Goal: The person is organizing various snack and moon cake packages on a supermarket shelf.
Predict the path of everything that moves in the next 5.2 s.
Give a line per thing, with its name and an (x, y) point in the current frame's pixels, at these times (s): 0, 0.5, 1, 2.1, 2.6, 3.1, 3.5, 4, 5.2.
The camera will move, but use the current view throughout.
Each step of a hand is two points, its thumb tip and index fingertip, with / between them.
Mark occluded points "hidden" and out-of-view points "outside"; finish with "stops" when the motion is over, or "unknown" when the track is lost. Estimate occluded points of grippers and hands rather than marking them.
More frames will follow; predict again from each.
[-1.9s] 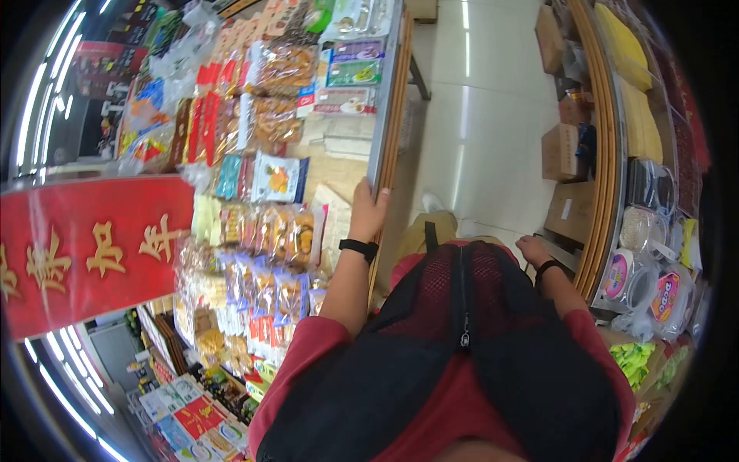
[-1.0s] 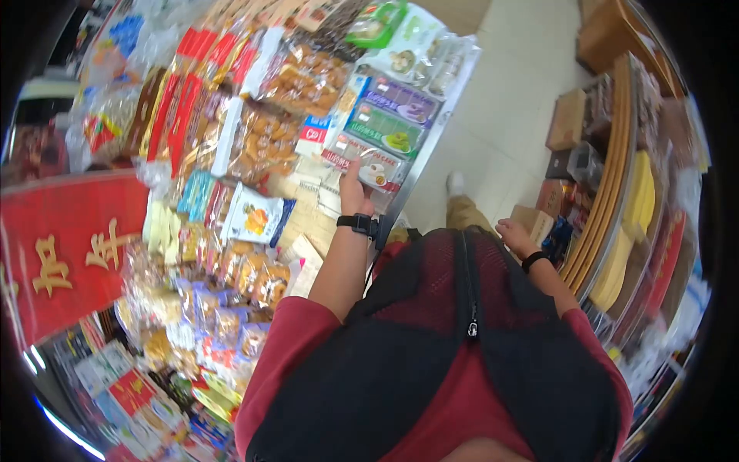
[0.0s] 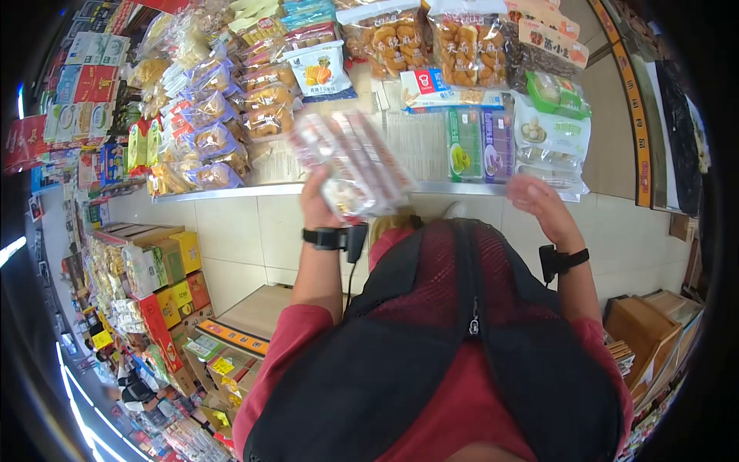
stack of red-and-white yam cake packs: (351, 164) (537, 186) (580, 205) hidden (588, 185) (593, 196) (594, 209) (586, 193) (518, 150)
stack of purple yam cake packs: (497, 146) (497, 146) (497, 146) (497, 146) (497, 146) (497, 146) (499, 146) (455, 137) (281, 153)
green yam cake pack: (464, 144) (464, 144) (468, 143) (338, 105) stops
left hand: (314, 164)/(337, 143) (494, 142)/(488, 131) (469, 129)/(463, 127) (325, 102)/(328, 102) (372, 101)/(367, 105) (445, 127)/(443, 134) (503, 132)/(500, 134) (456, 126)/(454, 114) (269, 157)/(267, 157)
right hand: (526, 187)/(510, 184) (573, 183)/(551, 157) (611, 206)/(592, 178) unknown

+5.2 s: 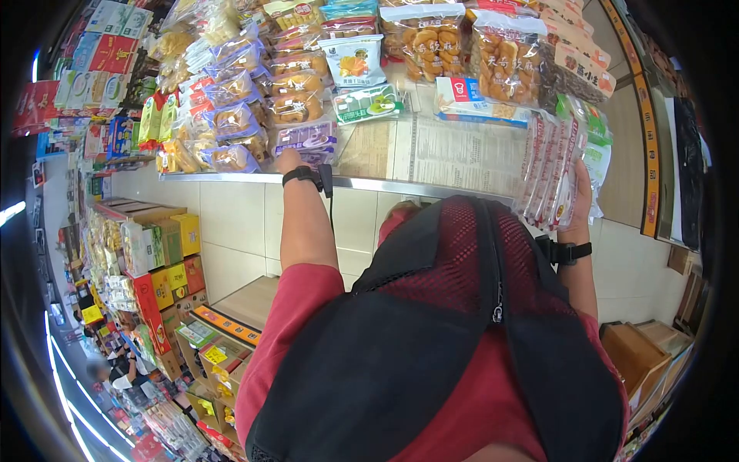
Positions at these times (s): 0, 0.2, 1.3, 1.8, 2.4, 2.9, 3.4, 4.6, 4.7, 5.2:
stack of red-and-white yam cake packs: (551, 169) (553, 170) (478, 137) (422, 121) (379, 120) (386, 123) (376, 128) (352, 150) stops
left hand: (293, 145)/(289, 145) (289, 145)/(273, 147) (481, 134)/(489, 109) (385, 92)/(422, 88) (342, 94)/(380, 87) (363, 93)/(396, 93) (349, 112)/(375, 113) (346, 169)/(334, 129) (345, 171)/(334, 131) (345, 164)/(335, 123)
right hand: (577, 158)/(559, 142) (580, 159)/(562, 142) (483, 127)/(497, 88) (445, 130)/(462, 80) (381, 151)/(418, 88) (379, 145)/(421, 92) (376, 140)/(393, 93) (380, 158)/(349, 129) (379, 166)/(350, 130) (383, 172)/(358, 132)

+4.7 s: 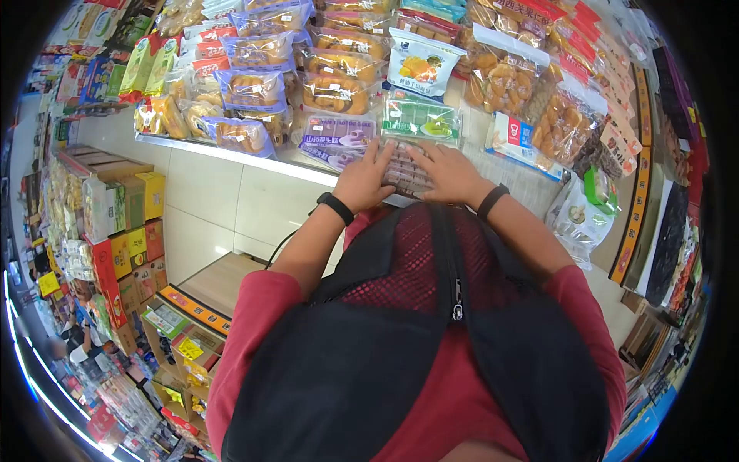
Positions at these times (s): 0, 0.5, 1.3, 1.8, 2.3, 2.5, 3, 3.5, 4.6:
stack of red-and-white yam cake packs: (404, 169) (411, 171) (427, 173) stops
left hand: (389, 187)/(389, 140) (394, 180)/(400, 135) (404, 182)/(422, 147) (406, 183)/(423, 139) (404, 181)/(422, 141) (403, 177)/(422, 143) (403, 183)/(422, 146) stops
right hand: (428, 190)/(410, 145) (429, 197)/(416, 149) (444, 197)/(445, 153) (441, 193)/(458, 141) (437, 193)/(451, 148) (439, 193)/(451, 148) (441, 195)/(447, 156) (438, 191)/(441, 150) (437, 194)/(441, 150)

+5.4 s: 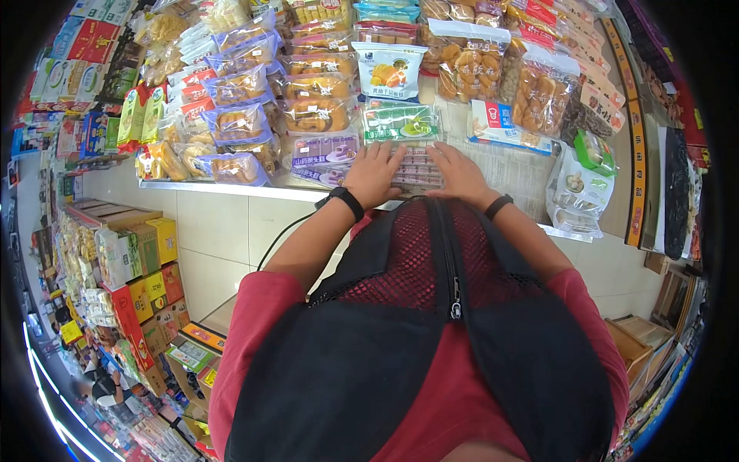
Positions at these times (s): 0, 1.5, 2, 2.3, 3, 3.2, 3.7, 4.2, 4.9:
green yam cake pack: (401, 122) (401, 122) (401, 122) (405, 121) (409, 129) (408, 129) (408, 104) (334, 89) (467, 134)
left hand: (399, 186)/(403, 143) (397, 189)/(408, 147) (399, 189)/(407, 145) (404, 145)/(398, 120) (402, 134)/(398, 102) (406, 134)/(400, 107) (403, 111)/(392, 80) (334, 79)/(346, 68) (483, 124)/(483, 114)
right hand: (428, 193)/(430, 144) (432, 191)/(426, 151) (426, 188)/(430, 148) (427, 176)/(431, 145) (434, 168)/(431, 149) (434, 169)/(432, 150) (433, 167)/(433, 146) (426, 146)/(432, 126) (516, 100)/(498, 81)

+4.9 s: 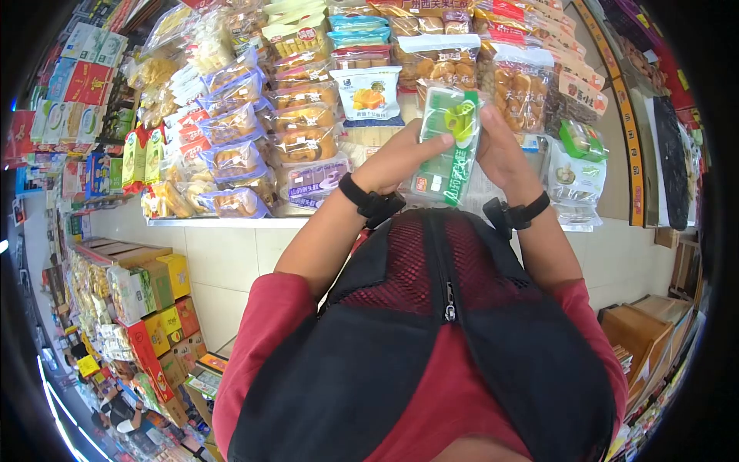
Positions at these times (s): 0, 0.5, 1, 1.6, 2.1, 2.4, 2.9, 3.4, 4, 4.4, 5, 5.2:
green yam cake pack: (446, 146) (456, 164) (474, 163) (527, 186) (515, 187) (513, 172) (524, 169) (525, 161) hidden hidden hidden hidden
green yam cake pack: hidden hidden (447, 140) (415, 141) (415, 142) (419, 143) (412, 146) (434, 156) (478, 175) (497, 183) (526, 196) (540, 203)
green yam cake pack: hidden hidden hidden hidden hidden hidden hidden hidden hidden hidden (530, 174) (547, 182)
left hand: (453, 135)/(455, 124) (453, 140)/(457, 150) (438, 143)/(448, 149) (401, 129)/(416, 134) (400, 129)/(414, 133) (403, 129)/(418, 133) (395, 132)/(409, 135) (420, 134)/(434, 142) (470, 143)/(474, 155) (469, 166)/(461, 150) (503, 180)/(496, 170) (517, 192)/(511, 187)
right hand: (483, 105)/(467, 88) (487, 128)/(481, 123) (518, 134)/(507, 129) (547, 205)/(549, 197) (527, 207)/(538, 192) (501, 185)/(501, 169) (520, 190)/(518, 171) (515, 178)/(519, 158) (515, 164)/(504, 141) (533, 185)/(526, 167) (558, 210)/(558, 190) (570, 216)/(569, 196)

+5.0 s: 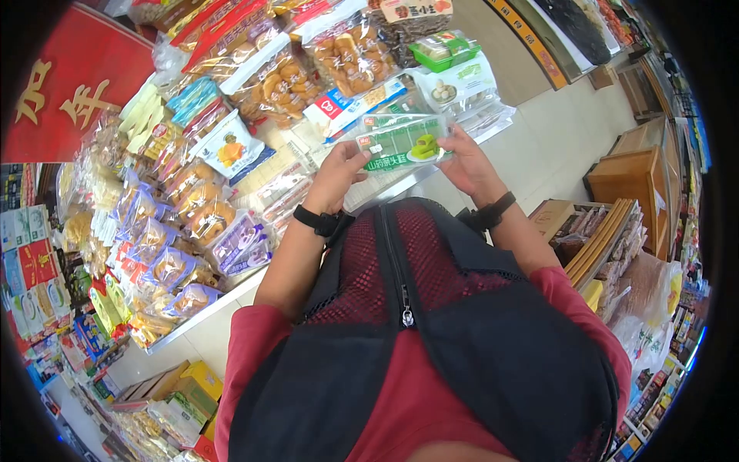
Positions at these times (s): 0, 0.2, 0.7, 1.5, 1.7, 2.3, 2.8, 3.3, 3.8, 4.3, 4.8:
green yam cake pack: (402, 144) (422, 140) (460, 132) (486, 130) (488, 129) (483, 126) (442, 113) (406, 121) (411, 130) stops
green yam cake pack: (393, 121) (416, 115) (458, 108) (490, 107) (493, 102) (490, 100) (502, 109) (509, 106) (510, 110) (518, 121) (515, 117)
left hand: (368, 147)/(362, 140) (391, 147)/(384, 145) (424, 132)/(417, 128) (459, 127)/(460, 115) (461, 123)/(462, 111) (452, 118)/(452, 105) (410, 108)/(412, 95) (375, 109)/(375, 98) (385, 106)/(390, 107) (384, 105)/(383, 101) (395, 119)/(380, 99)
right hand: (441, 135)/(434, 115) (460, 131)/(453, 111) (500, 125)/(488, 109) (525, 126)/(513, 111) (529, 121)/(515, 107) (526, 114)/(513, 101) (539, 115)/(528, 106) (548, 116)/(535, 106) (548, 120)/(533, 109) (554, 129)/(541, 119) (552, 124)/(538, 115)

